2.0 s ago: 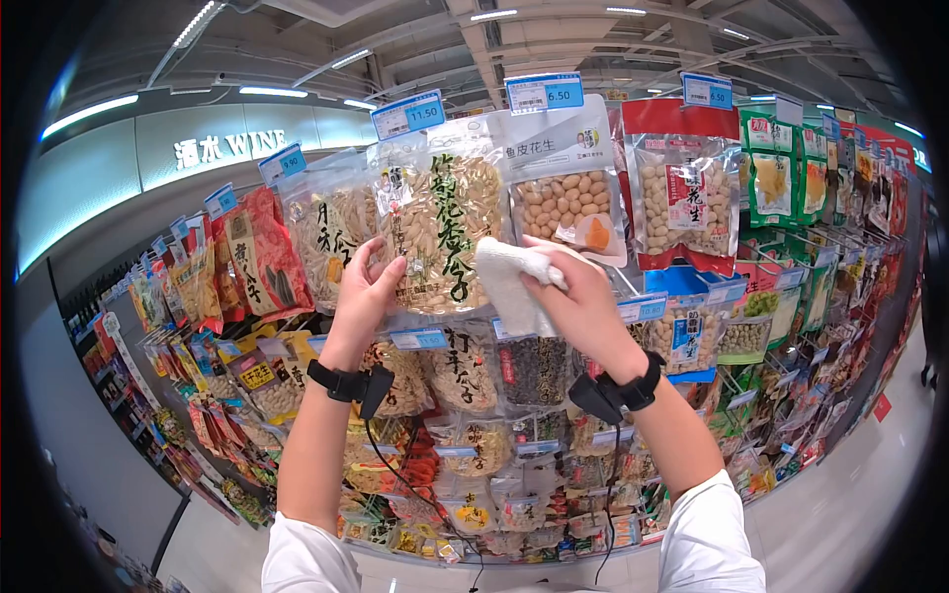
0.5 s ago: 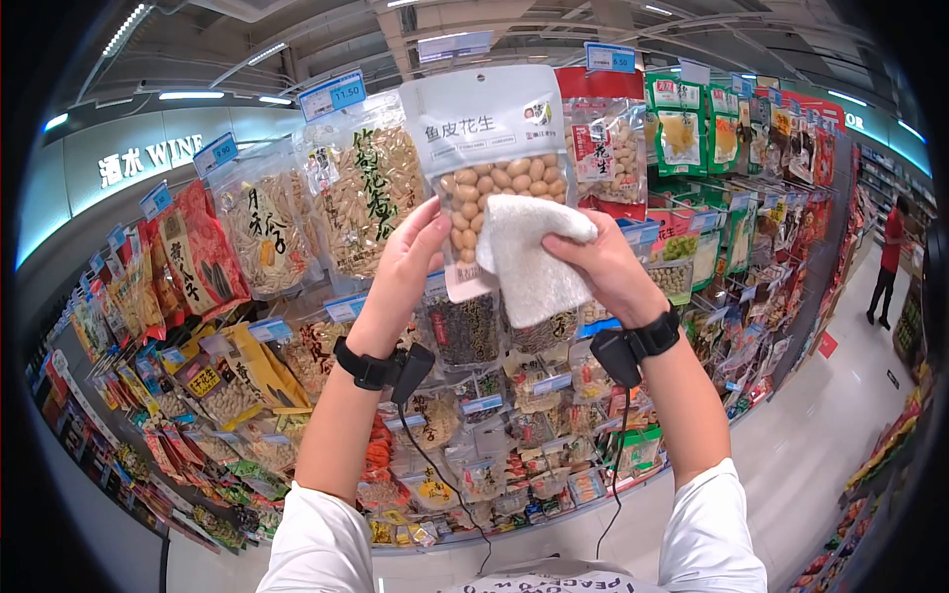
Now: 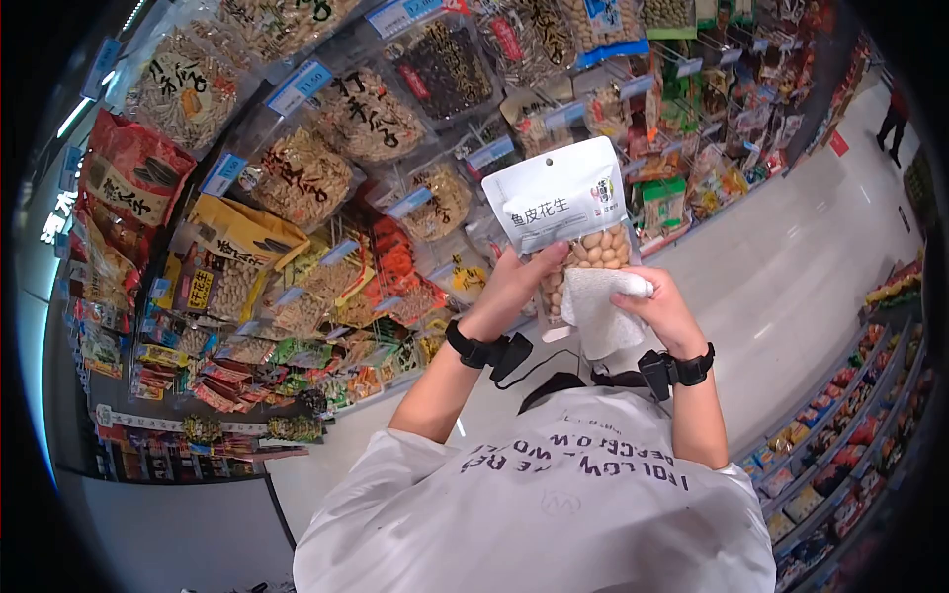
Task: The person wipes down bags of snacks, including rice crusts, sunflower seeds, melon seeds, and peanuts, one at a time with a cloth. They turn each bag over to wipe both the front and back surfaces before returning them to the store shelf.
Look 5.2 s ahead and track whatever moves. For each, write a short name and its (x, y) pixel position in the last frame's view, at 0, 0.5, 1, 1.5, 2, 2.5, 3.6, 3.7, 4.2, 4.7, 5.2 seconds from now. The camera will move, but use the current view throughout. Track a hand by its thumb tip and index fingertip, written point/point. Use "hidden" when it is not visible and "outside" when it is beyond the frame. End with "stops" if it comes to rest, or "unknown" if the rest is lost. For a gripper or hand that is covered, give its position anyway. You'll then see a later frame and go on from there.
white cleaning cloth: (599, 308) (514, 331) (563, 283) (649, 244) (627, 290) (629, 303) (638, 345) (634, 344) (623, 308) (645, 280) (657, 278)
white bag of coated peanuts: (571, 234) (570, 313) (609, 261) (625, 266) (584, 280) (562, 298) (560, 290) (560, 283) (557, 291) (574, 295) (593, 290)
left hand: (561, 242)/(563, 225) (562, 350)/(559, 327) (594, 303)/(581, 278) (597, 261)/(599, 253) (538, 311)/(554, 276) (518, 340)/(530, 300) (541, 310)/(532, 281) (547, 303)/(531, 276) (542, 310)/(538, 286) (556, 315)/(550, 286) (578, 307)/(573, 283)
right hand: (611, 296)/(605, 283) (554, 358)/(525, 335) (591, 311)/(565, 291) (671, 269)/(648, 247) (650, 318)/(630, 317) (656, 324)/(640, 331) (648, 330)/(633, 333) (646, 333)/(630, 331) (649, 330)/(636, 334) (655, 284)/(640, 274) (675, 294)/(668, 292)

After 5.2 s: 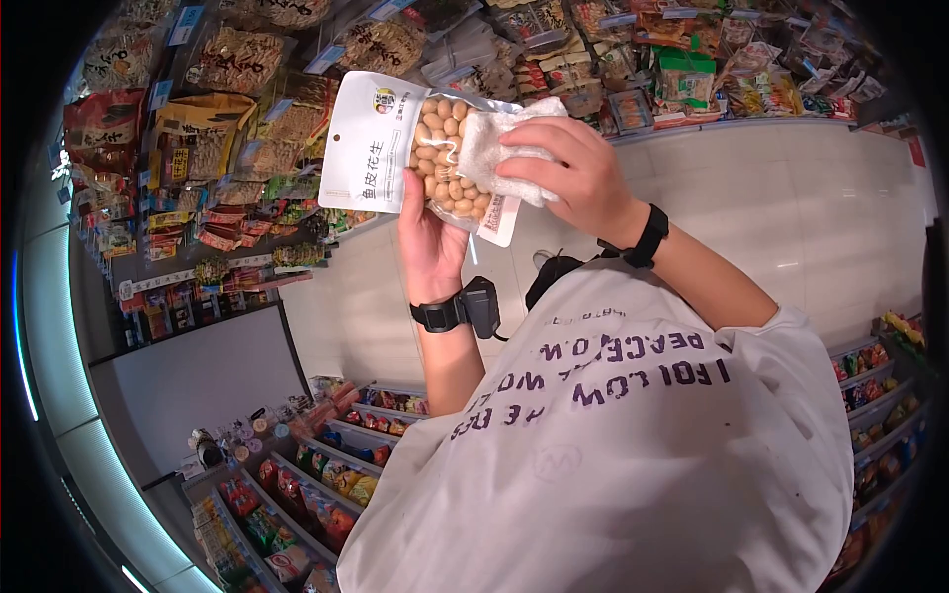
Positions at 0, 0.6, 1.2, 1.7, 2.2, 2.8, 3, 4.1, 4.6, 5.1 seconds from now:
white cleaning cloth: (501, 148) (475, 107) (428, 163) (440, 169) (483, 147) (527, 126) (518, 114) (468, 196) (443, 124) (401, 192)
white bag of coated peanuts: (424, 153) (485, 178) (445, 172) (402, 180) (460, 120) (470, 164) (461, 171) (413, 196) (447, 195) (376, 206)
left hand: (401, 171)/(429, 140) (490, 193)/(489, 167) (397, 187)/(432, 159) (353, 205)/(386, 166) (491, 176)/(447, 135) (443, 174)/(454, 156) (442, 179)/(444, 166) (367, 229)/(398, 190) (393, 217)/(431, 186) (342, 225)/(370, 192)
right hand: (534, 172)/(510, 168) (518, 170)/(468, 137) (475, 192)/(416, 177) (494, 205)/(431, 194) (480, 182)/(462, 115) (513, 156)/(490, 150) (515, 107)/(493, 99) (498, 217)/(445, 205) (463, 164)/(434, 121) (424, 219)/(389, 194)

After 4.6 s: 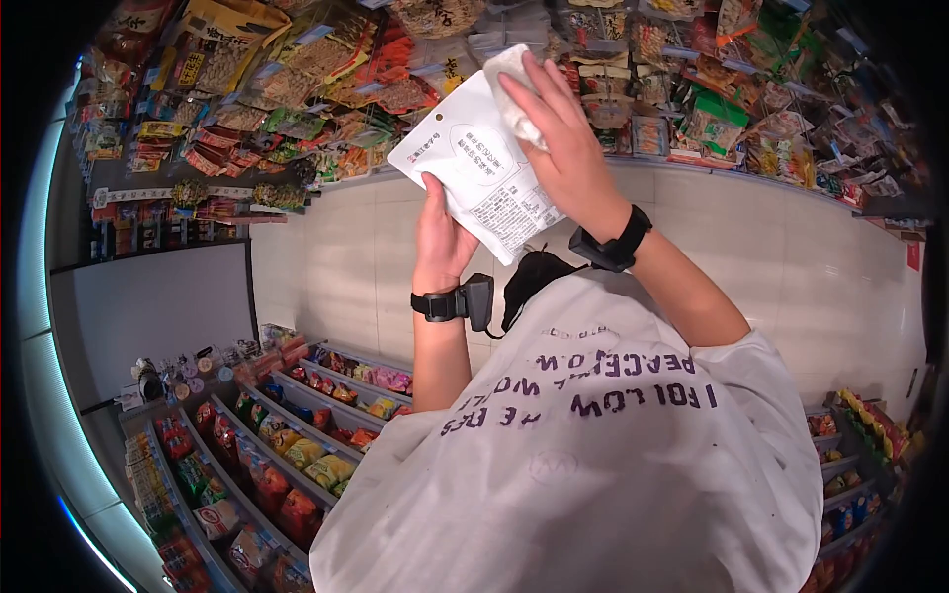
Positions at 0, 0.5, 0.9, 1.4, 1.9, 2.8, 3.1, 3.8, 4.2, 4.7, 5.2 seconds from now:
white cleaning cloth: (513, 92) (435, 149) (340, 197) (339, 168) (324, 160) (426, 30) outside outside hidden hidden hidden
white bag of coated peanuts: (480, 166) (395, 158) (325, 149) (347, 114) (354, 124) (392, 62) outside outside hidden hidden hidden
left hand: (418, 174)/(464, 152) (354, 169)/(392, 142) (288, 179)/(312, 149) (314, 142)/(329, 114) (320, 141)/(354, 124) (346, 76)/(392, 50) outside outside outside unknown
right hand: (518, 139)/(506, 86) (450, 185)/(421, 148) (364, 221)/(329, 204) (369, 183)/(328, 156) (342, 180)/(309, 149) (447, 80)/(408, 27) (569, 47)/outside outside unknown

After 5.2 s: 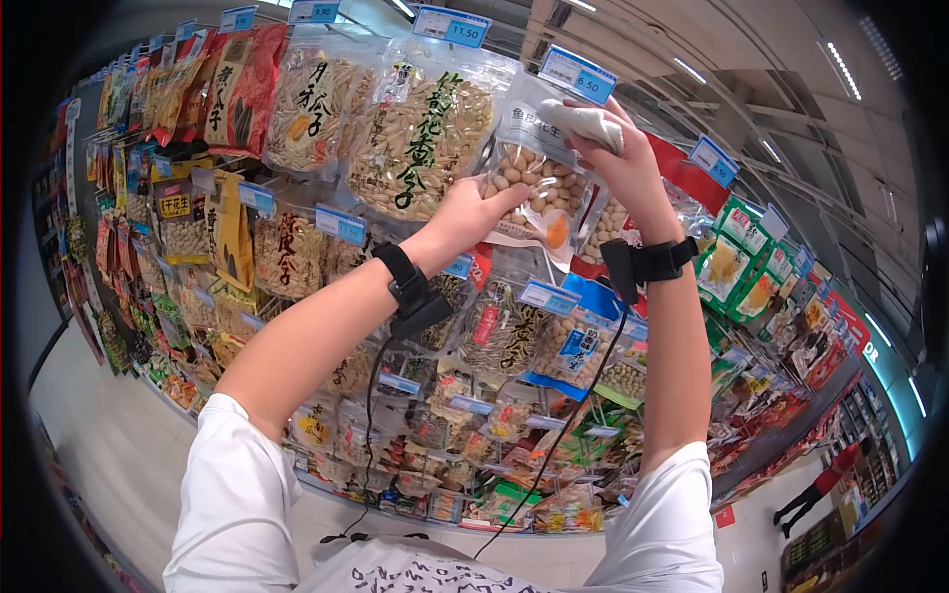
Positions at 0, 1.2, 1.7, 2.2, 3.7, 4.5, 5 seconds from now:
white cleaning cloth: (584, 125) (538, 169) (636, 218) (672, 285) (710, 393) (620, 463) (586, 503)
white bag of coated peanuts: (540, 172) (538, 139) (528, 161) (528, 161) hidden hidden hidden
red-edged clear bag of peanuts: (652, 208) (652, 208) (652, 208) (649, 220) (670, 316) (581, 475) (564, 484)
left hand: (526, 191)/(525, 188) (509, 200)/(514, 201) (475, 253)/(485, 207) (594, 258)/(597, 227) (691, 362)/(681, 345) (570, 519)/(555, 497) (546, 531)/(533, 507)
right hand: (576, 140)/(568, 113) (545, 198)/(530, 163) (633, 223)/(635, 203) (677, 285)/(681, 268) (717, 391)/(717, 367) (610, 495)/(616, 474) (583, 522)/(588, 504)

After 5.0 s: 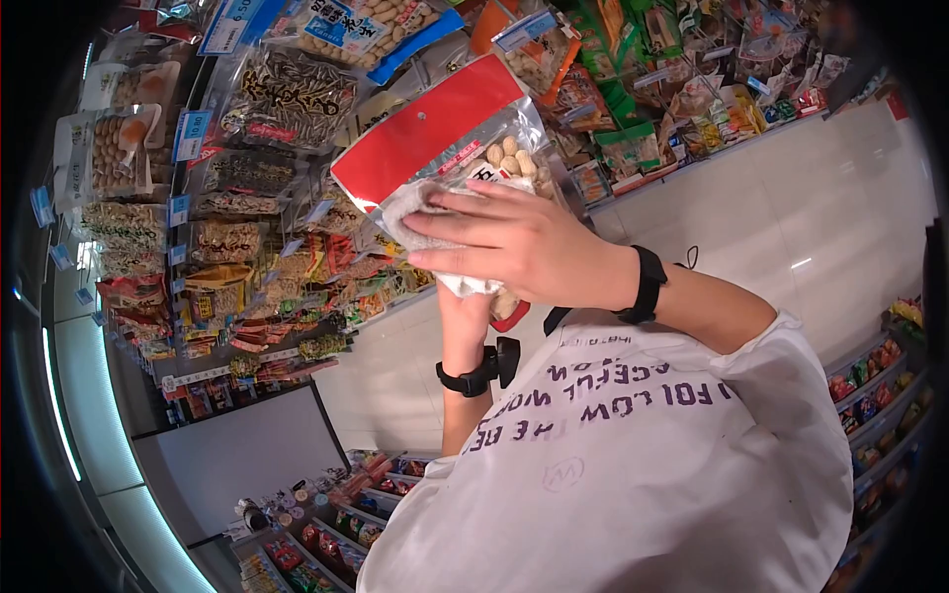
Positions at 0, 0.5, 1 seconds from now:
white cleaning cloth: (439, 234) (435, 204) (432, 230)
red-edged clear bag of peanuts: (460, 185) (482, 178) (446, 196)
left hand: (494, 264)/(469, 233) (503, 260)/(490, 242) (457, 251)/(457, 228)
right hand: (478, 257)/(422, 247) (487, 229)/(425, 206) (486, 223)/(421, 227)

